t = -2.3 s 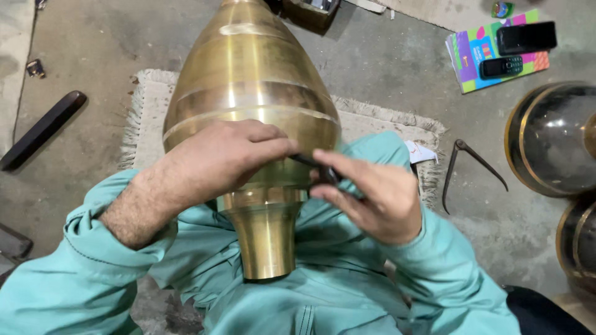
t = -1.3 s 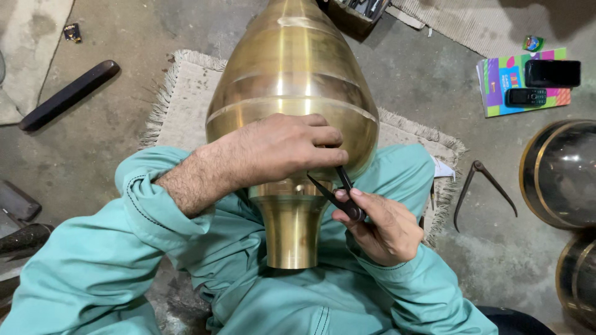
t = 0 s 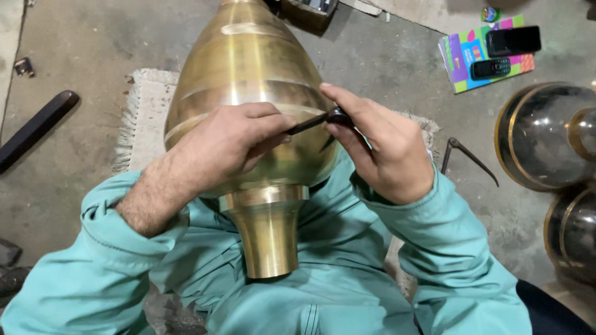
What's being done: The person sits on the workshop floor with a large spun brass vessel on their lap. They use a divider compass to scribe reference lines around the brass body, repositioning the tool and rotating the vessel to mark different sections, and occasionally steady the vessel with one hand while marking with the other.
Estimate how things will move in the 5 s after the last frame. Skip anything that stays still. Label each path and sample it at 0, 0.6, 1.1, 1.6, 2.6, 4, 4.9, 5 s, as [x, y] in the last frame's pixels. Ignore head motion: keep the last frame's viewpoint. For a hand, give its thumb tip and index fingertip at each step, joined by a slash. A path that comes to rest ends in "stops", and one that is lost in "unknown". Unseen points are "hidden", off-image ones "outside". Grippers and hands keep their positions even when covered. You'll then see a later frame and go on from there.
large brass vessel: [251, 102] [270, 97] [276, 96] [273, 99] [235, 114] [219, 125] stops
black straight-legged divider compass: [321, 121] [324, 114] [327, 115] [325, 116] [304, 196] [241, 143] [239, 156] [239, 161]
left hand: [278, 144]/[294, 125] [288, 140]/[294, 121] [290, 139]/[297, 120] [287, 142]/[295, 122] [274, 172]/[291, 156] [264, 150]/[279, 139] [264, 156]/[286, 146] [265, 158]/[287, 148]
right hand: [332, 129]/[329, 90] [337, 118]/[336, 83] [340, 121]/[340, 82] [340, 122]/[339, 81] [302, 215]/[310, 188] [233, 148]/[222, 134] [237, 168]/[225, 149] [237, 173]/[224, 153]

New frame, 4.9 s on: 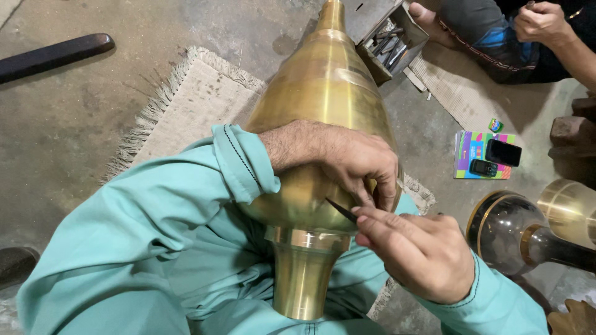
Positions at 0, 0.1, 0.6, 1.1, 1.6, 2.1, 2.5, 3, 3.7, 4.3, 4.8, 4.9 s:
large brass vessel: [317, 169] [317, 170] [326, 163] [324, 156] [323, 157] [369, 171] [418, 183] [408, 177] [415, 174] [410, 175] [399, 179] [395, 181]
black straight-legged divider compass: [349, 214] [348, 219] [415, 212] [432, 152] [406, 155] [497, 204] [485, 247] [448, 206] [444, 201] [438, 205] [423, 253] [416, 260]
left hand: [362, 216]/[385, 214] [363, 219]/[385, 217] [338, 109]/[354, 102] [294, 96]/[307, 109] [288, 76]/[299, 90] [333, 138]/[338, 117] [441, 245]/[467, 227] [407, 219]/[424, 200] [405, 214]/[421, 195] [399, 213]/[414, 194] [376, 231]/[412, 219] [376, 235]/[411, 225]
right hand: [363, 234]/[368, 218] [361, 239]/[367, 223] [432, 220]/[435, 208] [449, 146]/[436, 140] [421, 144]/[407, 137] [497, 212]/[493, 201] [468, 245]/[506, 235] [452, 208]/[482, 199] [458, 210]/[482, 197] [463, 214]/[483, 201] [425, 269]/[448, 245] [410, 274]/[436, 253]

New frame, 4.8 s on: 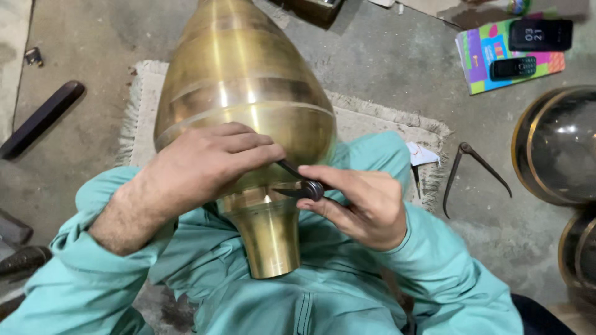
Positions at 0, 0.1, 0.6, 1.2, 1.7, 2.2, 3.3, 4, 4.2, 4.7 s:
large brass vessel: [244, 110] [238, 113] [217, 121] [214, 119] [221, 103] [227, 101] [228, 100] [216, 114] [213, 115] [199, 88]
black straight-legged divider compass: [298, 183] [294, 194] [286, 207] [283, 206] [291, 122] [292, 120] [291, 119] [278, 207] [274, 208] [223, 166]
left hand: [248, 174]/[278, 149] [247, 178]/[279, 157] [248, 183]/[273, 166] [249, 183]/[272, 165] [253, 152]/[268, 127] [255, 149]/[266, 125] [247, 149]/[266, 123] [244, 179]/[269, 160] [243, 177]/[270, 159] [233, 154]/[256, 144]
right hand: [304, 201]/[305, 166] [295, 211]/[300, 179] [289, 219]/[292, 192] [285, 217]/[287, 191] [308, 126]/[296, 89] [307, 119]/[296, 85] [304, 121]/[295, 87] [281, 224]/[282, 199] [276, 222]/[274, 197] [216, 168]/[207, 158]

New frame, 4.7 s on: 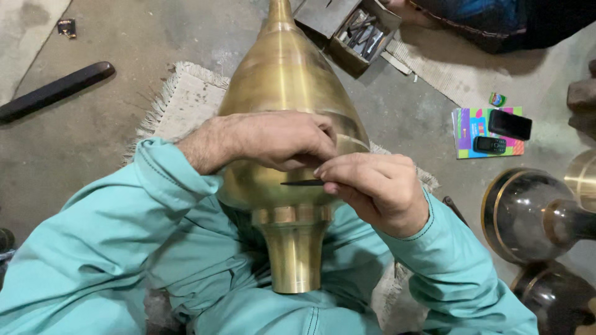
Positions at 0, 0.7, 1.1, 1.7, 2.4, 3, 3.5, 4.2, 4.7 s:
large brass vessel: [292, 110] [278, 147] [273, 153] [285, 140] [293, 138] [296, 137] [331, 131] [340, 125] [333, 130]
black straight-legged divider compass: [312, 182] [295, 176] [292, 182] [403, 143] [389, 135] [447, 153] [392, 166] [370, 155] [371, 164]
left hand: [306, 172]/[330, 168] [316, 177]/[334, 165] [318, 180]/[336, 175] [218, 84]/[223, 96] [222, 65]/[266, 88] [242, 111]/[236, 92] [364, 183]/[384, 160] [340, 172]/[360, 153] [318, 177]/[354, 155]
right hand: [326, 184]/[328, 174] [292, 176]/[293, 167] [294, 193]/[297, 183] [414, 133]/[409, 138] [403, 120]/[389, 117] [444, 167]/[447, 159] [399, 171]/[414, 154] [386, 161]/[397, 141] [386, 180]/[398, 153]

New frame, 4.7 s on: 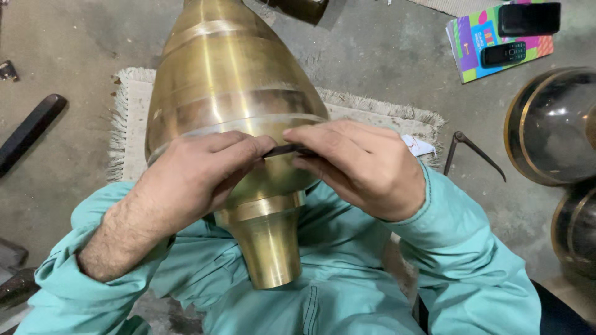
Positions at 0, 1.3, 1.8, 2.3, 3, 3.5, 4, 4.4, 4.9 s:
large brass vessel: [237, 119] [199, 146] [204, 131] [226, 129] [232, 131] [206, 137] [191, 122] [193, 148] [194, 148]
black straight-legged divider compass: [287, 150] [277, 231] [287, 165] [281, 145] [288, 160] [276, 225] [243, 212] [203, 189] [194, 185]
left hand: [240, 177]/[270, 142] [240, 213]/[261, 195] [238, 185]/[259, 159] [246, 174]/[255, 149] [233, 181]/[260, 154] [236, 201]/[259, 183] [227, 175]/[258, 163] [230, 174]/[245, 164] [234, 175]/[253, 158]
right hand: [304, 167]/[298, 135] [276, 244]/[284, 220] [293, 173]/[291, 148] [291, 149]/[285, 123] [295, 181]/[293, 149] [277, 245]/[285, 220] [236, 228]/[237, 202] [189, 208]/[179, 192] [173, 205]/[158, 191]

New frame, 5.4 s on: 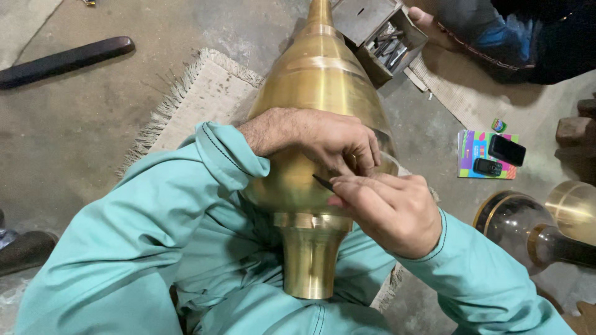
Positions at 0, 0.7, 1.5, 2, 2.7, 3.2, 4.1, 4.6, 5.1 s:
large brass vessel: [313, 154] [316, 147] [324, 148] [333, 148] [392, 155] [390, 153] [378, 159] [362, 157] [359, 154]
black straight-legged divider compass: [326, 183] [436, 159] [405, 157] [478, 173] [433, 183] [431, 178] [405, 239] [390, 241] [389, 239]
left hand: [347, 190]/[364, 182] [260, 84]/[256, 83] [296, 71]/[310, 84] [290, 98]/[286, 80] [398, 196]/[419, 178] [389, 192]/[404, 177] [365, 211]/[401, 206] [360, 210]/[393, 208] [353, 205]/[392, 204]
right hand: [334, 203]/[340, 188] [457, 148]/[442, 155] [421, 139]/[405, 138] [487, 181]/[476, 173] [440, 184]/[466, 174] [441, 182]/[459, 170] [398, 253]/[422, 228] [377, 251]/[404, 235] [375, 249]/[403, 233]

